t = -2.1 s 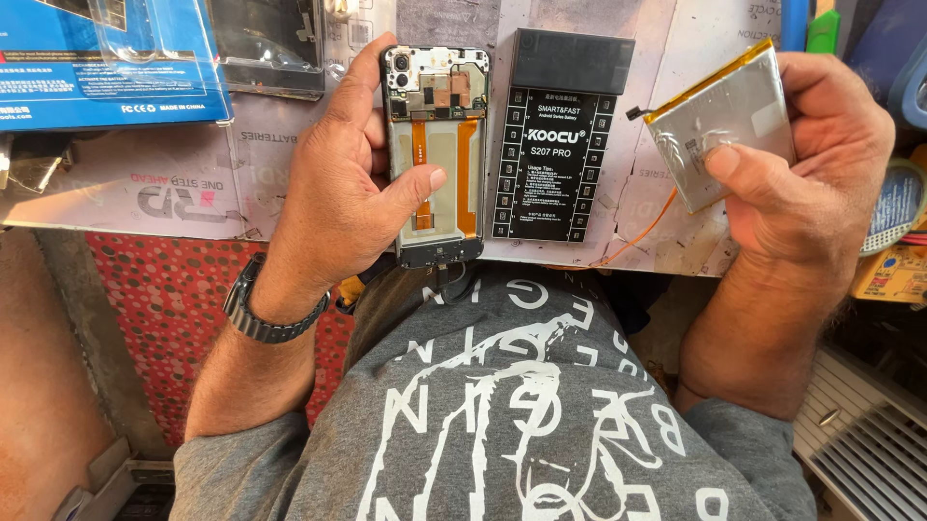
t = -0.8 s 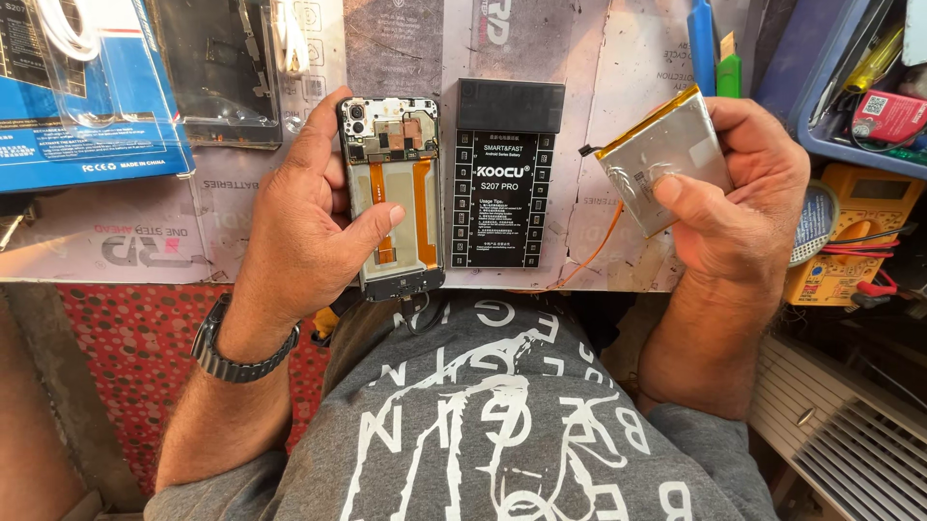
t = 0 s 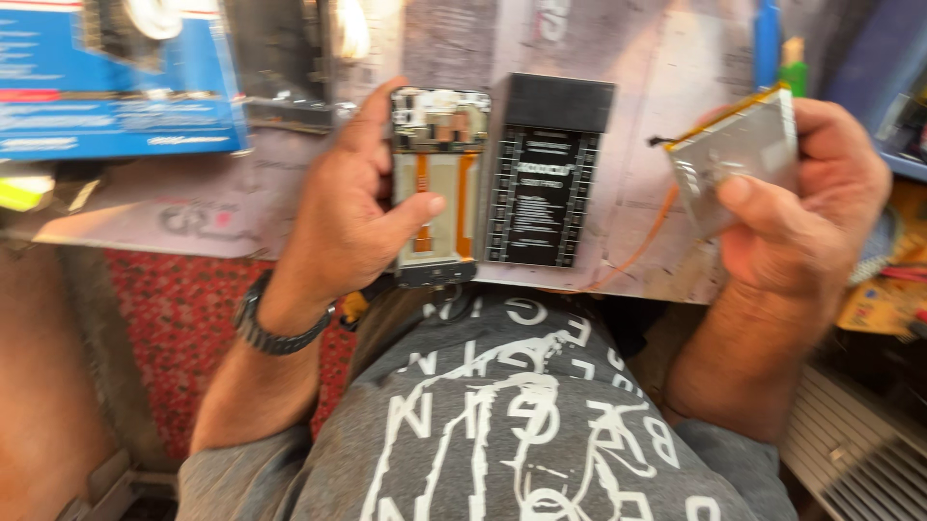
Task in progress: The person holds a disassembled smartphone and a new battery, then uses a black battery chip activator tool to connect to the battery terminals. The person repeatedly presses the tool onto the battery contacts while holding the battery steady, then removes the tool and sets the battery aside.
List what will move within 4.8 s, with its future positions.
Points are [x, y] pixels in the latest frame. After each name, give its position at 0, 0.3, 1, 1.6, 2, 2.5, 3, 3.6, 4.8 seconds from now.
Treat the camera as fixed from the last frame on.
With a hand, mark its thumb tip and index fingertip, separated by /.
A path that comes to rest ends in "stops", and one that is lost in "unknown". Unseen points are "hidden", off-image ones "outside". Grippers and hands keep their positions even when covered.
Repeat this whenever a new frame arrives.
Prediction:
silver phone battery with yellow edge: [731, 158] [740, 157] [742, 159] [751, 153] [745, 152] [745, 148] [743, 150] [744, 175] [661, 201]
right hand: [737, 174]/[757, 121] [738, 176]/[767, 135] [738, 175]/[767, 134] [756, 171]/[782, 129] [749, 168]/[773, 122] [749, 168]/[771, 115] [749, 170]/[767, 120] [715, 185]/[753, 150] [619, 213]/[656, 227]

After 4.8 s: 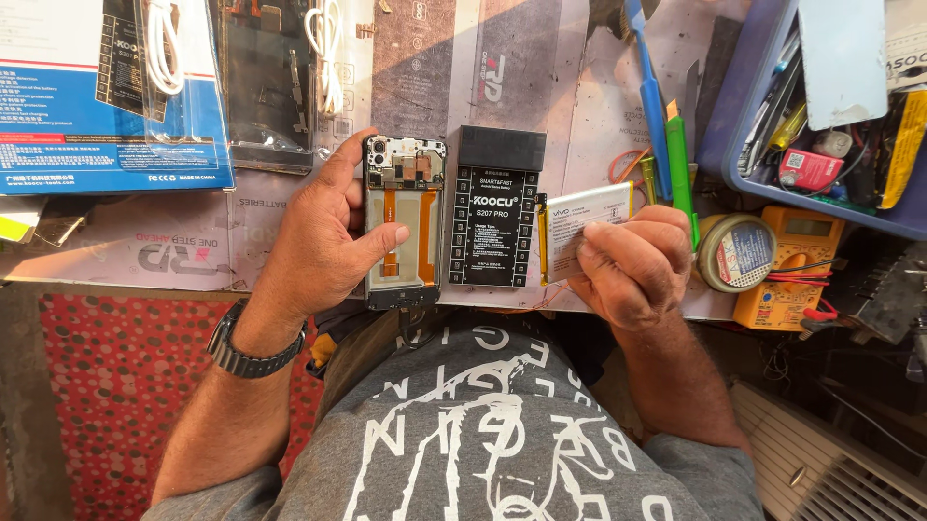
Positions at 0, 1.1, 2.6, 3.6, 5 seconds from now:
disassembled smartphone: [403, 220] [404, 224] [406, 221] [405, 225] [404, 194]
silver phone battery with yellow edge: [587, 230] [588, 234] [591, 231] [599, 235] [604, 197]
left hand: [403, 231]/[373, 129] [404, 228]/[375, 130] [404, 230]/[371, 126] [405, 235]/[374, 132] [403, 209]/[372, 161]
right hand: [557, 243]/[584, 250] [561, 229]/[589, 251] [574, 224]/[593, 251] [570, 230]/[600, 256] [609, 216]/[610, 232]

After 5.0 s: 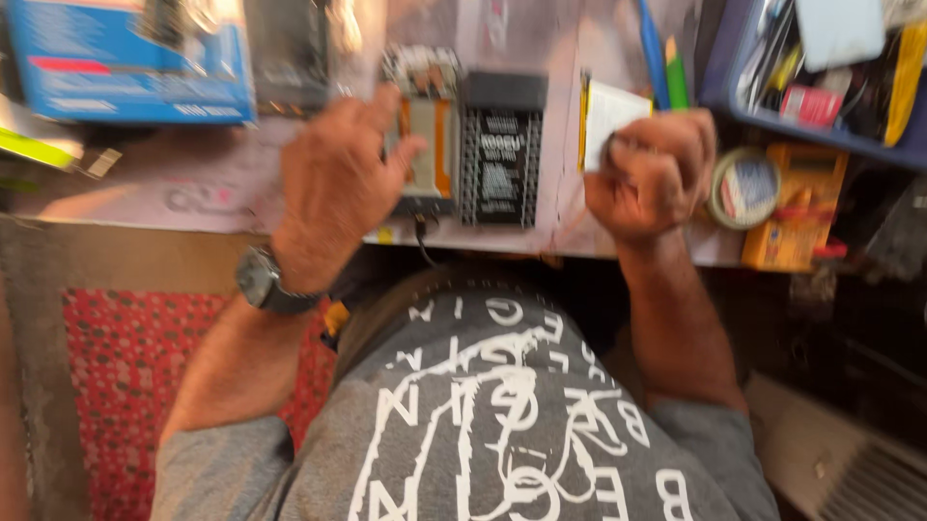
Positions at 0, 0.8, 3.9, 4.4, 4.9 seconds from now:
disassembled smartphone: [423, 133] [304, 25] stops
silver phone battery with yellow edge: [616, 126] [645, 175] hidden hidden [573, 79]
left hand: [422, 150]/[393, 99] [432, 134]/[436, 125] unknown
right hand: [620, 147]/[623, 158] [613, 163]/[647, 175] outside [721, 366]/[752, 360] [896, 160]/outside

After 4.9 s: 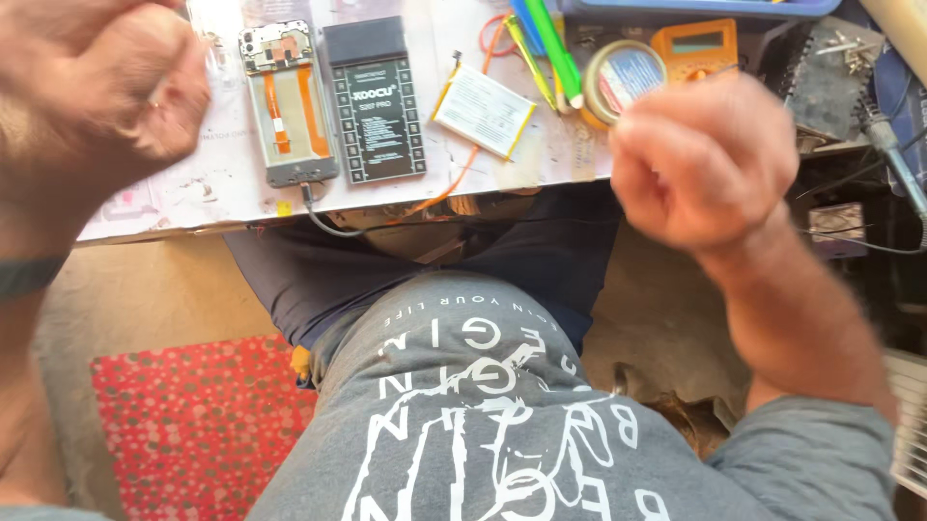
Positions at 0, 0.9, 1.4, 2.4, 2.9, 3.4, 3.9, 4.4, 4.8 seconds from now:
silver phone battery with yellow edge: [484, 110] [484, 110] [457, 144] [476, 165] [428, 133] [399, 140] [409, 114] [413, 127] [406, 126]
black KOOCU battery activator board: [375, 100] [375, 100] [375, 100] [375, 100] [375, 100] [360, 193] stops
left hand: [226, 112]/[212, 80] [166, 278]/[158, 269] [254, 189]/[240, 188] [312, 194]/[289, 172] [354, 261]/[330, 230] [355, 262]/[339, 244] [357, 272]/[341, 250] [354, 271]/[321, 244] [347, 230]/[336, 179]
right hand: [625, 127]/[634, 126] [455, 96]/[451, 81] [423, 153]/[422, 130] [441, 204]/[430, 143] [383, 143]/[379, 118] [341, 156]/[350, 140] [354, 124]/[355, 118] [355, 136]/[356, 124] [357, 114]/[353, 112]

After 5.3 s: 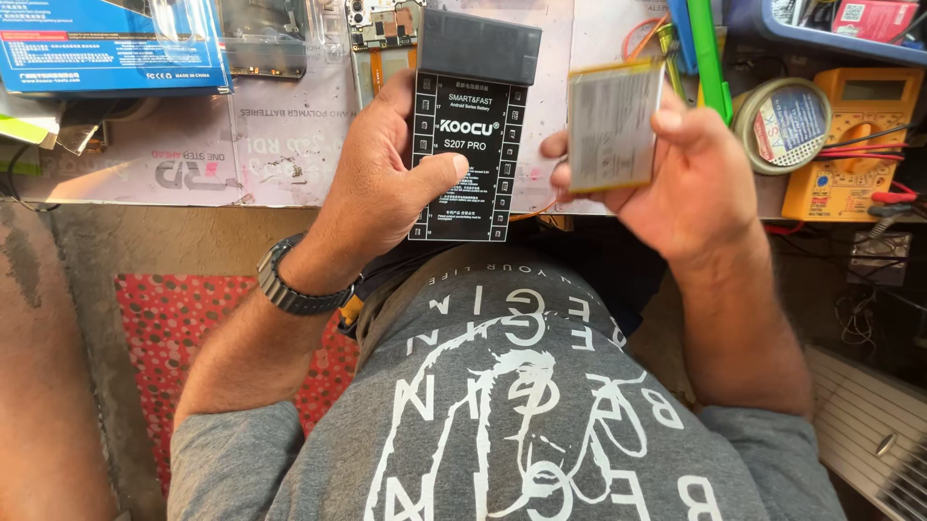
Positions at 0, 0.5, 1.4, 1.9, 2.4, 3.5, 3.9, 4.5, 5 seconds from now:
silver phone battery with yellow edge: [614, 126] [604, 164] [604, 141] [632, 123] [662, 113] [676, 107] [675, 107] [672, 107] [674, 83]
black KOOCU battery activator board: [471, 127] [478, 132] [465, 141] [478, 179] [444, 121] [465, 81] [470, 87] [468, 92] [485, 106]
left hand: [462, 161]/[465, 80] [473, 154]/[465, 92] [461, 165]/[451, 99] [472, 208]/[470, 135] [441, 173]/[437, 107] [472, 155]/[471, 82] [473, 160]/[475, 93] [471, 153]/[472, 86] [475, 142]/[478, 79]
right hand: [664, 104]/[586, 82] [615, 183]/[617, 139] [608, 160]/[633, 99] [643, 136]/[674, 106] [674, 129]/[688, 90] [695, 130]/[706, 72] [698, 129]/[702, 77] [701, 123]/[696, 79] [693, 119]/[709, 48]

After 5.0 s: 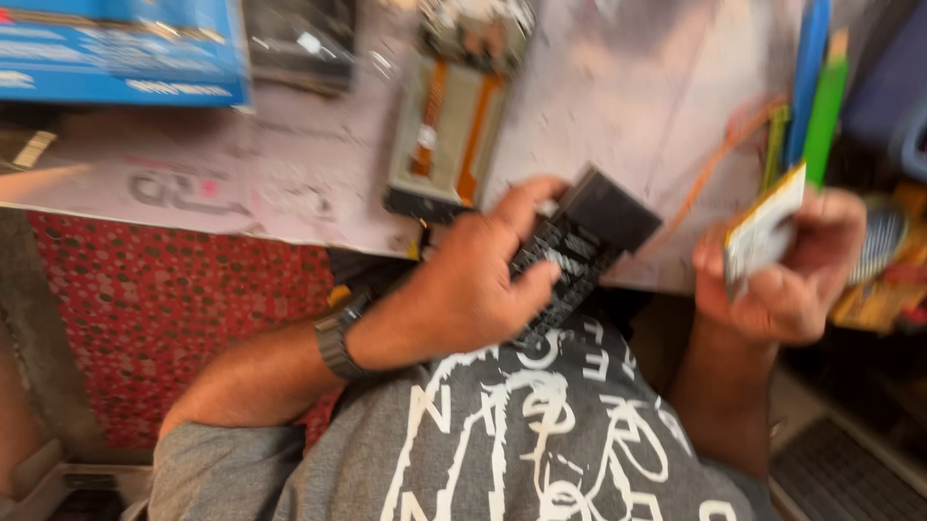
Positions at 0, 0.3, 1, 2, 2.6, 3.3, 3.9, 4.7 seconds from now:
silver phone battery with yellow edge: [763, 227] [765, 225] [705, 233] [656, 259] [652, 248] hidden hidden hidden
black KOOCU battery activator board: [577, 256] [575, 244] [564, 225] [578, 227] [573, 212] [591, 210] [637, 199] [648, 173]
left hand: [545, 268]/[559, 189] [554, 244]/[569, 171] [527, 225]/[534, 159] [515, 268]/[533, 149] [509, 258]/[533, 142] [518, 258]/[553, 139] [539, 242]/[598, 109] [557, 209]/[593, 97]
right hand: [775, 275]/[815, 206] [756, 265]/[821, 194] [711, 270]/[720, 233] [619, 259]/[622, 247] [614, 246]/[616, 235] [632, 243]/[631, 221] [667, 239]/[666, 204] [680, 221]/[679, 198]

